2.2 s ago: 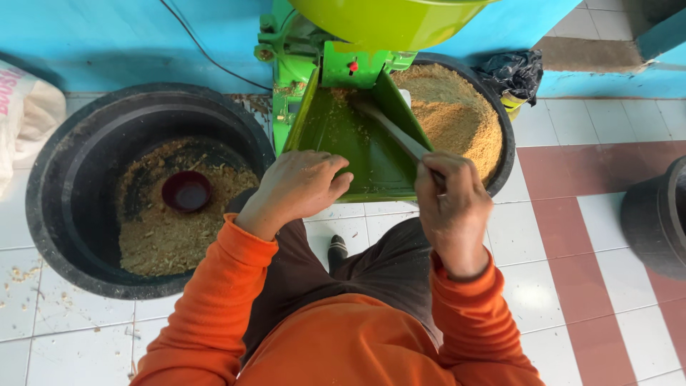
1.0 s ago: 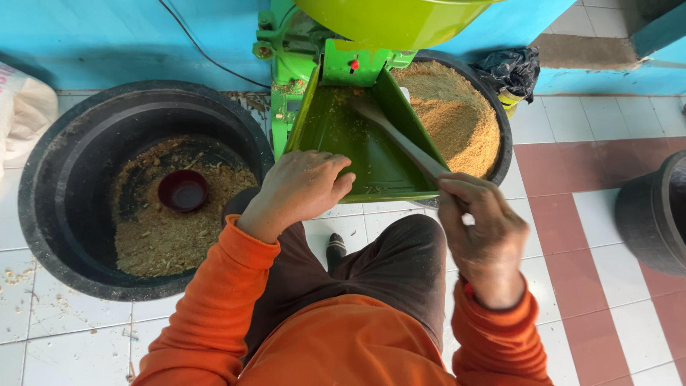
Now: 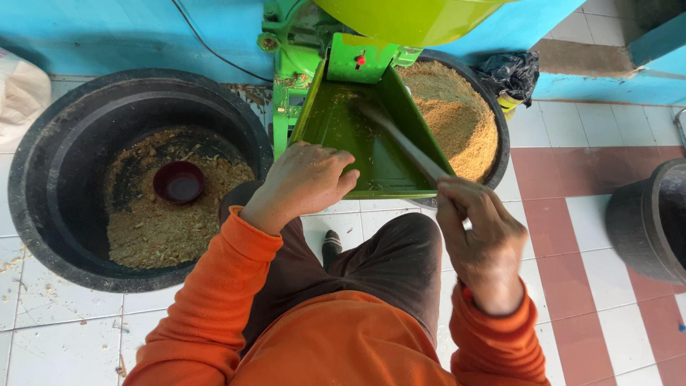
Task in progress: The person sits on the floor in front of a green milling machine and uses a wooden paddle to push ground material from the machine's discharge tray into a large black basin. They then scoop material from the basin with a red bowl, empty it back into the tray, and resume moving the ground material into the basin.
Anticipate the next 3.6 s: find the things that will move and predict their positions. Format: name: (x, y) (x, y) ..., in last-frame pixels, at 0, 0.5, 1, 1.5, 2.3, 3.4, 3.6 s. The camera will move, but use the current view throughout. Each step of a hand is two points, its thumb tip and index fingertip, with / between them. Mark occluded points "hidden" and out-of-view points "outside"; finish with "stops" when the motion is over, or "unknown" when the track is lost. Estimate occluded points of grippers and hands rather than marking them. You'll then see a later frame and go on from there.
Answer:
wooden paddle: (412, 149) (411, 155) (422, 147) (390, 122) (391, 122) (391, 138) (393, 137)
left hand: (354, 174)/(345, 167) (356, 173)/(344, 168) (355, 172)/(343, 169) (352, 172)/(344, 164) (356, 173)/(346, 164) (349, 161)/(340, 163) (341, 153)/(338, 152)
right hand: (442, 196)/(447, 189) (450, 197)/(454, 189) (458, 183)/(463, 174) (399, 153)/(402, 145) (406, 149)/(401, 134) (424, 177)/(421, 160) (448, 193)/(449, 179)

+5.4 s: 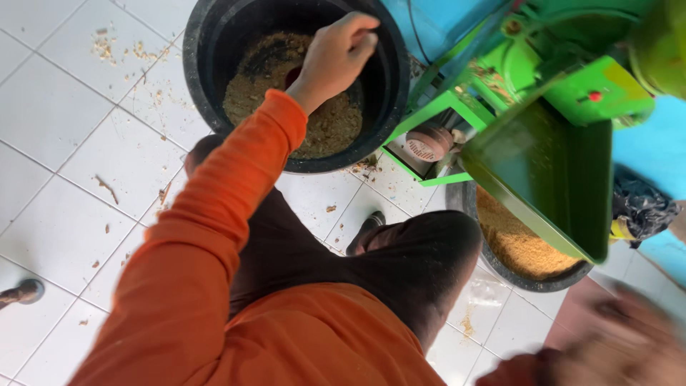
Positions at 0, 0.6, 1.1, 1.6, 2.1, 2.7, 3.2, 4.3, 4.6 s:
red bowl with dark outside: (295, 78) (295, 78) (295, 78) (295, 78) (308, 97) (298, 102) (288, 103) (348, 106) (329, 131)
left hand: (382, 31)/(384, 13) (285, 60)/(273, 51) (289, 65)/(283, 67) (286, 66)/(280, 67) (272, 65)/(267, 65) (257, 70)/(262, 70) (260, 69)/(265, 69) (265, 55)/(271, 57) (262, 51)/(269, 52)
right hand: (552, 266)/(567, 252) (319, 114)/(330, 126) (316, 160)/(327, 159) (399, 51)/(388, 58) (312, 112)/(328, 110) (313, 105)/(308, 87) (290, 134)/(283, 101) (356, 134)/(346, 105) (334, 151)/(333, 120)

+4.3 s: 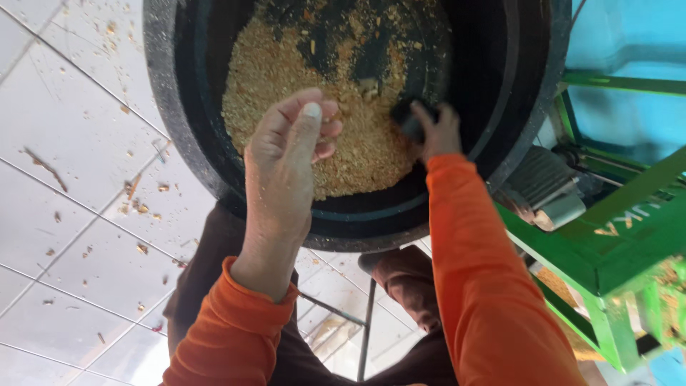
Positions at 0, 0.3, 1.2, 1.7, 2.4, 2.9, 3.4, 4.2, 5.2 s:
red bowl with dark outside: (414, 119) (374, 147) (363, 163) (404, 159) (444, 276) outside outside outside outside
left hand: (308, 108)/(319, 93) (305, 107)/(318, 90) (301, 89)/(311, 73) (410, 140)/(383, 76) (438, 302)/(455, 154) unknown
right hand: (408, 141)/(410, 100) (371, 159)/(384, 116) (386, 133)/(365, 122) (455, 150)/(420, 117) (529, 216)/(462, 153) outside outside outside outside

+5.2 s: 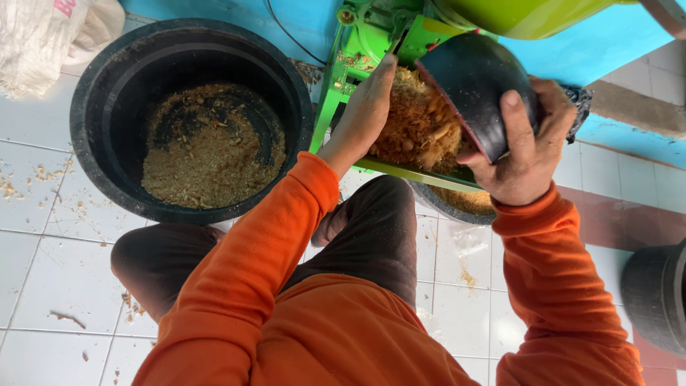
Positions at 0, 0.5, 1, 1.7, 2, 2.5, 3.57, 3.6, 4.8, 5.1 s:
red bowl with dark outside: (475, 94) (462, 83) (423, 57) (213, 55) (177, 121) (176, 154) (240, 165) (238, 164) (259, 168) (253, 151)
left hand: (392, 64)/(393, 52) (405, 74)/(407, 52) (365, 64)/(364, 54) (189, 77)/(200, 84) (164, 138)/(170, 137) (164, 167)/(171, 169) (227, 168)/(194, 160) (228, 168)/(195, 160) (202, 156)/(188, 148) (205, 128)/(193, 127)
right hand: (452, 159)/(500, 93) (464, 154)/(512, 71) (437, 154)/(445, 100) (392, 132)/(390, 94) (410, 77)/(417, 78) (518, 106)/(521, 100) (248, 160)/(256, 148) (246, 157)/(260, 144) (262, 157)/(255, 147) (262, 136)/(259, 139)

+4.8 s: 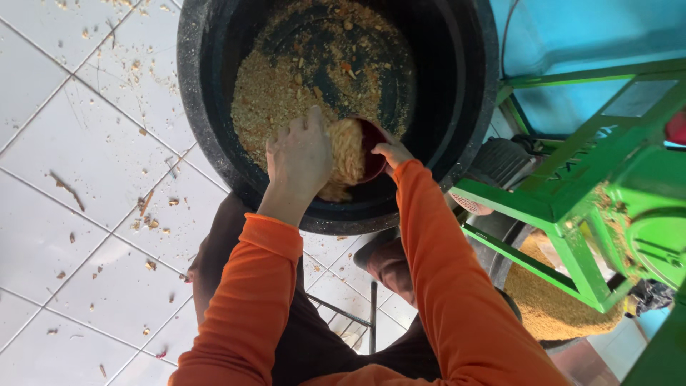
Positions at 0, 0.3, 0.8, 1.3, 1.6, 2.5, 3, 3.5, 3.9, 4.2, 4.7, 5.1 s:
red bowl with dark outside: (355, 150) (367, 138) (406, 183) outside outside outside outside outside (509, 116) (306, 81) (347, 96) (379, 107)
left hand: (325, 137)/(313, 110) (358, 120)/(340, 95) (446, 210)/(433, 122) outside outside outside/(677, 277) (680, 352)/outside outside (449, 90)/(424, 91) (267, 101)/(256, 103) (421, 147)/(428, 119) (635, 351)/(634, 289)
right hand: (369, 145)/(365, 121) (393, 136)/(381, 126) (487, 223)/(440, 175) outside outside outside outside outside outside outside (627, 366)/(660, 322) (583, 384)/(611, 340)

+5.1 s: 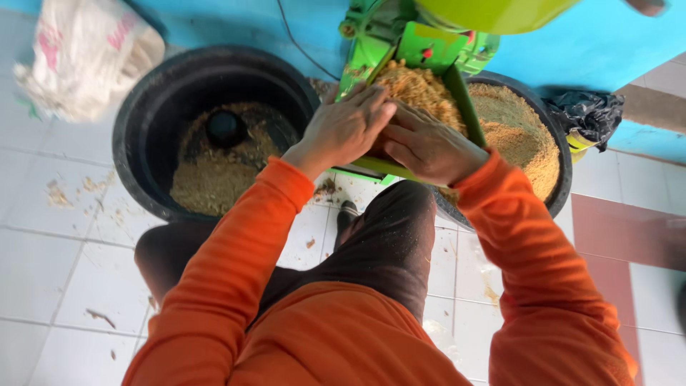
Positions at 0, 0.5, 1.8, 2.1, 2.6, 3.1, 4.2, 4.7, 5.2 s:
wooden paddle: (645, 5) (645, 5) (645, 5) outside outside (534, 102) (506, 70) (483, 97) (475, 86)
left hand: (386, 109)/(384, 89) (374, 128)/(371, 113) (372, 31)/(373, 45) (407, 104)/(393, 75) (398, 111)/(390, 90) (399, 92)/(398, 79) (391, 120)/(392, 103) (393, 118)/(394, 104) (393, 122)/(395, 109)
right hand: (386, 151)/(373, 116) (411, 109)/(409, 89) (462, 86)/(487, 71) outside (646, 289)/(655, 273) (575, 120)/(609, 129) (531, 81)/(566, 94) (485, 112)/(510, 119) (487, 121)/(515, 127)

